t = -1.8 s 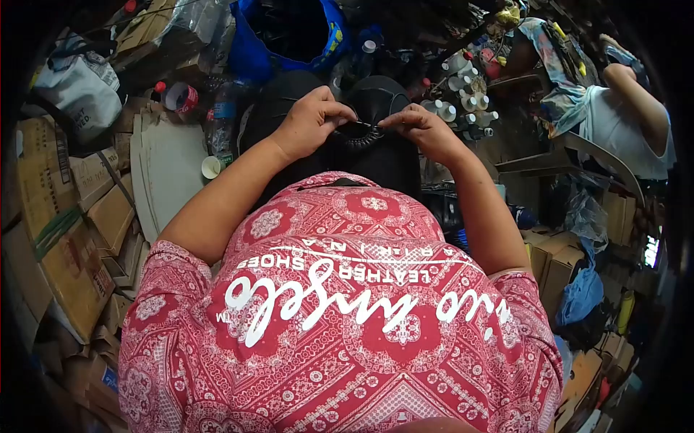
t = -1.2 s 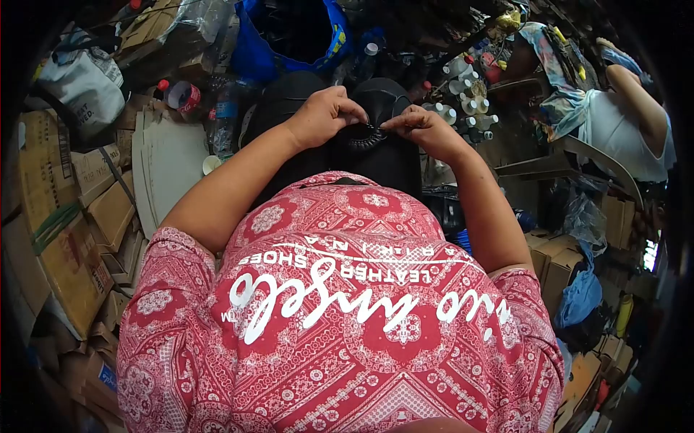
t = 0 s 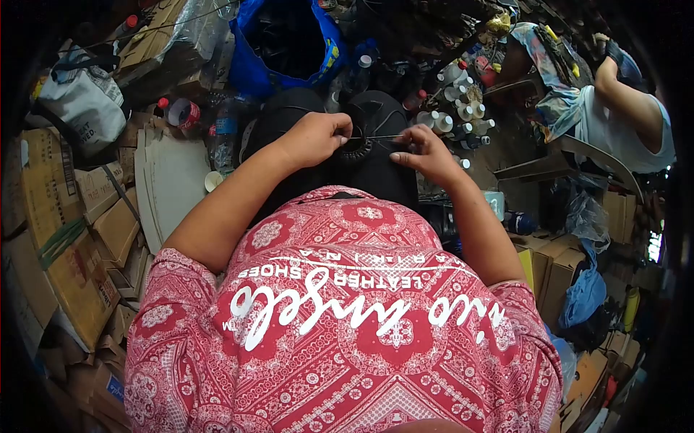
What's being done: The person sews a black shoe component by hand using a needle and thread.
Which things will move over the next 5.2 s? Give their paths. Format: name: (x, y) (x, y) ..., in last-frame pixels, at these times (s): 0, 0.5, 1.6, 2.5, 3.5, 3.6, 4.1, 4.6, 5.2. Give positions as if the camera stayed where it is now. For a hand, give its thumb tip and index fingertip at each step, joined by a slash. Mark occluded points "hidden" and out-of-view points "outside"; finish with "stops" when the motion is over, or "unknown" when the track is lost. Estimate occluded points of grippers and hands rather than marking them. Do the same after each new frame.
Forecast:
black thread: (384, 119) (389, 120) (272, 131) (383, 141) (388, 117) (389, 119) (380, 110) (406, 130) (302, 126)
left hand: (345, 140)/(347, 135) (353, 138)/(354, 134) (371, 166)/(368, 180) (356, 134)/(361, 113) (363, 144)/(375, 136) (362, 144)/(376, 136) (351, 133)/(353, 99) (313, 71)/(335, 85) (184, 91)/(189, 60)
right hand: (395, 153)/(399, 144) (422, 108)/(426, 103) (375, 101)/(367, 119) (410, 144)/(405, 131) (395, 152)/(384, 148) (396, 152)/(384, 151) (394, 133)/(386, 133) (436, 103)/(421, 111) (443, 168)/(444, 148)

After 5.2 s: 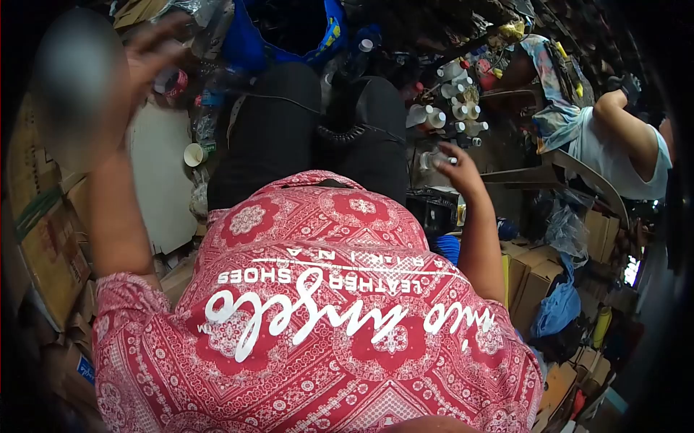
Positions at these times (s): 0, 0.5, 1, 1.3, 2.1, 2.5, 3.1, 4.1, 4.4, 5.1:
black leather shoe component: (343, 116) (346, 117) (355, 122) (351, 121) (343, 120) (351, 131) stops
black thread: (293, 102) (240, 160) (267, 180) (255, 158) (276, 160) (316, 133) (378, 97) (384, 102) (385, 103) (378, 98)
right hand: (433, 163)/(436, 144) (354, 112)/(371, 85) (369, 112)/(381, 123) (364, 110)/(378, 122) (364, 117)/(376, 123) (379, 151)/(386, 159) (386, 141)/(378, 129) (384, 139)/(377, 128) (388, 139)/(378, 130) (376, 135)/(371, 124)

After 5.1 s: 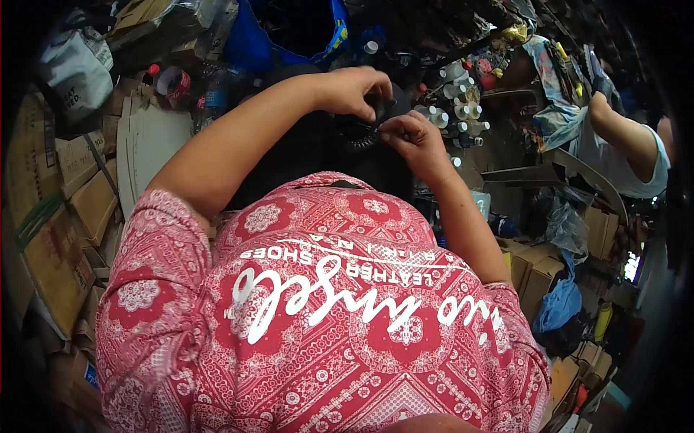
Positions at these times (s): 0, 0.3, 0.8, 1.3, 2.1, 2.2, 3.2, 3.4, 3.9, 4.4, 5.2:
black leather shoe component: (359, 129) (357, 125) (361, 128) (363, 128) (365, 132) (366, 132) (370, 130) (372, 131) (370, 129) (377, 134) (358, 126)
sewing needle: hidden (360, 122) (363, 125) (365, 126) hidden hidden hidden hidden (383, 129) hidden hidden
sewing needle: (376, 129) (371, 129) (373, 128) hidden hidden hidden hidden hidden (357, 126) (350, 124) (338, 120)
black thread: (389, 101) (386, 99) (386, 102) (387, 101) (389, 103) (390, 103) (387, 102) (389, 103) (383, 102) (399, 133) (390, 112)
left hand: (366, 120)/(382, 110) (332, 124)/(354, 118) (341, 120)/(357, 117) (346, 123)/(359, 121) (344, 140)/(358, 130) (344, 141)/(358, 131) (355, 131)/(363, 125) (364, 134)/(368, 128) (345, 125)/(344, 120) (364, 130)/(365, 126) (319, 118)/(318, 112)
right hand: (386, 138)/(381, 127) (389, 152)/(380, 137) (398, 138)/(381, 127) (398, 140)/(380, 129) (389, 148)/(380, 132) (389, 150)/(380, 134) (388, 142)/(380, 129) (386, 137)/(383, 131) (390, 136)/(392, 134) (423, 111)/(427, 105) (475, 92)/(465, 91)

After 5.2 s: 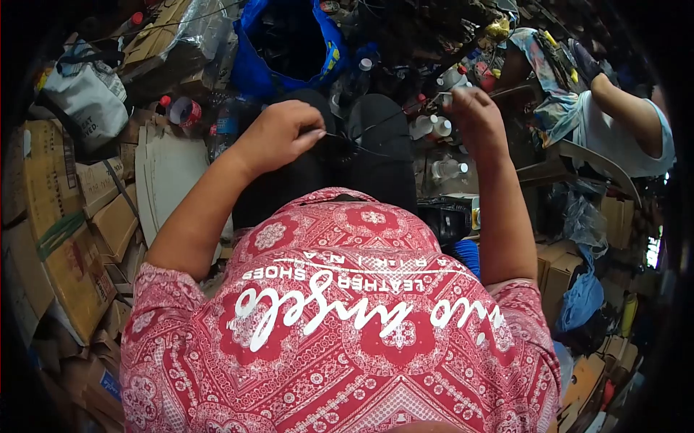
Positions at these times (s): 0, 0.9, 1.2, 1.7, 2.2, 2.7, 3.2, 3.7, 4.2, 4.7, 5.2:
sewing needle: hidden hidden hidden hidden (372, 130) (374, 138) (353, 139) (330, 140) hidden hidden hidden
black thread: (380, 122) (377, 135) (377, 148) (319, 132) (367, 117) (379, 113) (373, 113) (367, 114) (375, 147) (382, 143) (337, 140)
left hand: (316, 135)/(313, 130) (279, 107)/(285, 112) (309, 163)/(301, 158) (157, 143)/(153, 126) (357, 132)/(359, 117) (360, 137)/(367, 130) (360, 140)/(374, 134) (320, 151)/(331, 110) (294, 83)/(289, 107) (238, 128)/(235, 106) (350, 166)/(352, 147)
right hand: (459, 92)/(450, 93) (379, 95)/(364, 98) (406, 159)/(399, 150) (512, 189)/(508, 181) (390, 127)/(385, 122) (386, 150)/(380, 142) (385, 141)/(381, 142) (379, 135)/(384, 136) (431, 114)/(428, 142) (434, 139)/(436, 119) (363, 132)/(375, 124)

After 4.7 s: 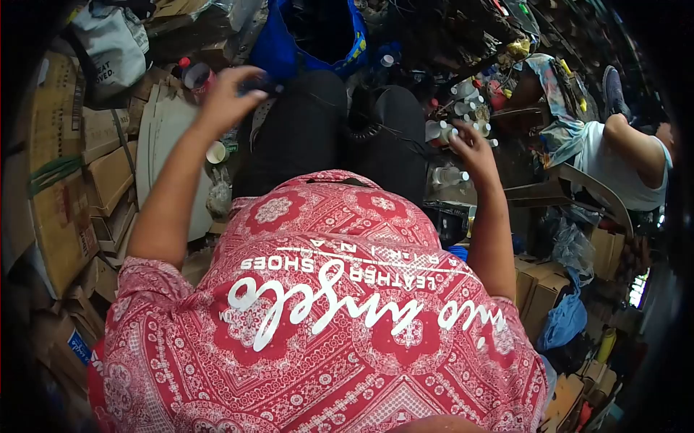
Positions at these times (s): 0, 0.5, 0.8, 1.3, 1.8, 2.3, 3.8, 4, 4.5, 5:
black leather shoe component: (363, 117) (376, 122) (375, 128) (349, 125) (360, 130) (358, 125) (359, 128) stops
black thread: (399, 133) (355, 123) (329, 118) (286, 112) (332, 125) (387, 146) (383, 102) stops
left hand: (259, 95)/(259, 73) (364, 151)/(368, 133) (366, 152)/(367, 135) (346, 154)/(345, 138) (376, 120)/(372, 108) (369, 114)/(377, 110) (346, 93)/(369, 86) (332, 116)/(351, 108) (346, 124)/(356, 117) (345, 123)/(355, 120)
right hand: (448, 139)/(451, 121) (381, 120)/(393, 116) (382, 119)/(394, 126) (354, 117)/(363, 111) (385, 142)/(396, 151) (405, 140)/(397, 130) (389, 137)/(384, 127) (391, 143)/(382, 131) (399, 137)/(385, 126) (400, 132)/(383, 124)

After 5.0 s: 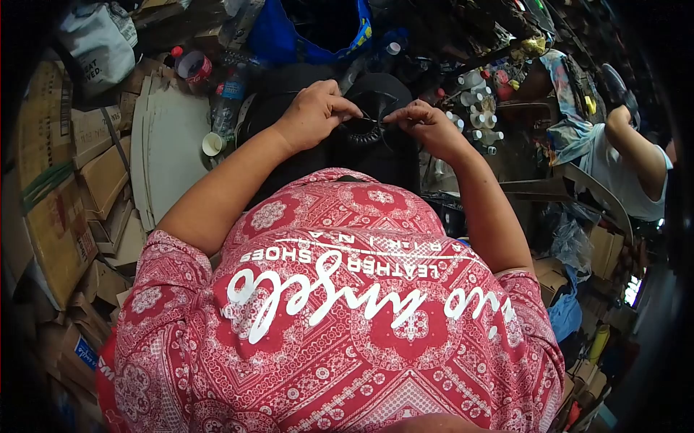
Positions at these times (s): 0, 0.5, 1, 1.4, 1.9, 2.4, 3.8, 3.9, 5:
sewing needle: (368, 119) (373, 120) (379, 120) (383, 120) (388, 119) hidden hidden hidden (386, 120)
sewing needle: (380, 121) hidden hidden hidden (361, 121) hidden hidden hidden hidden
black thread: (387, 97) (387, 100) (387, 98) (385, 98) (381, 98) (406, 114) (319, 104) (324, 107) (390, 101)
left hand: (347, 118)/(357, 115) (352, 116)/(365, 113) (356, 128)/(366, 123) (368, 125)/(371, 115) (349, 122)/(348, 117) (369, 121)/(368, 117) (131, 99)/(129, 91) (103, 113)/(101, 108) (371, 117)/(376, 108)
right hand: (405, 128)/(388, 120) (404, 131)/(387, 121) (396, 136)/(384, 121) (391, 128)/(385, 119) (397, 125)/(400, 125) (430, 103)/(436, 100) (505, 161)/(505, 152) (527, 180)/(527, 173) (396, 127)/(393, 121)

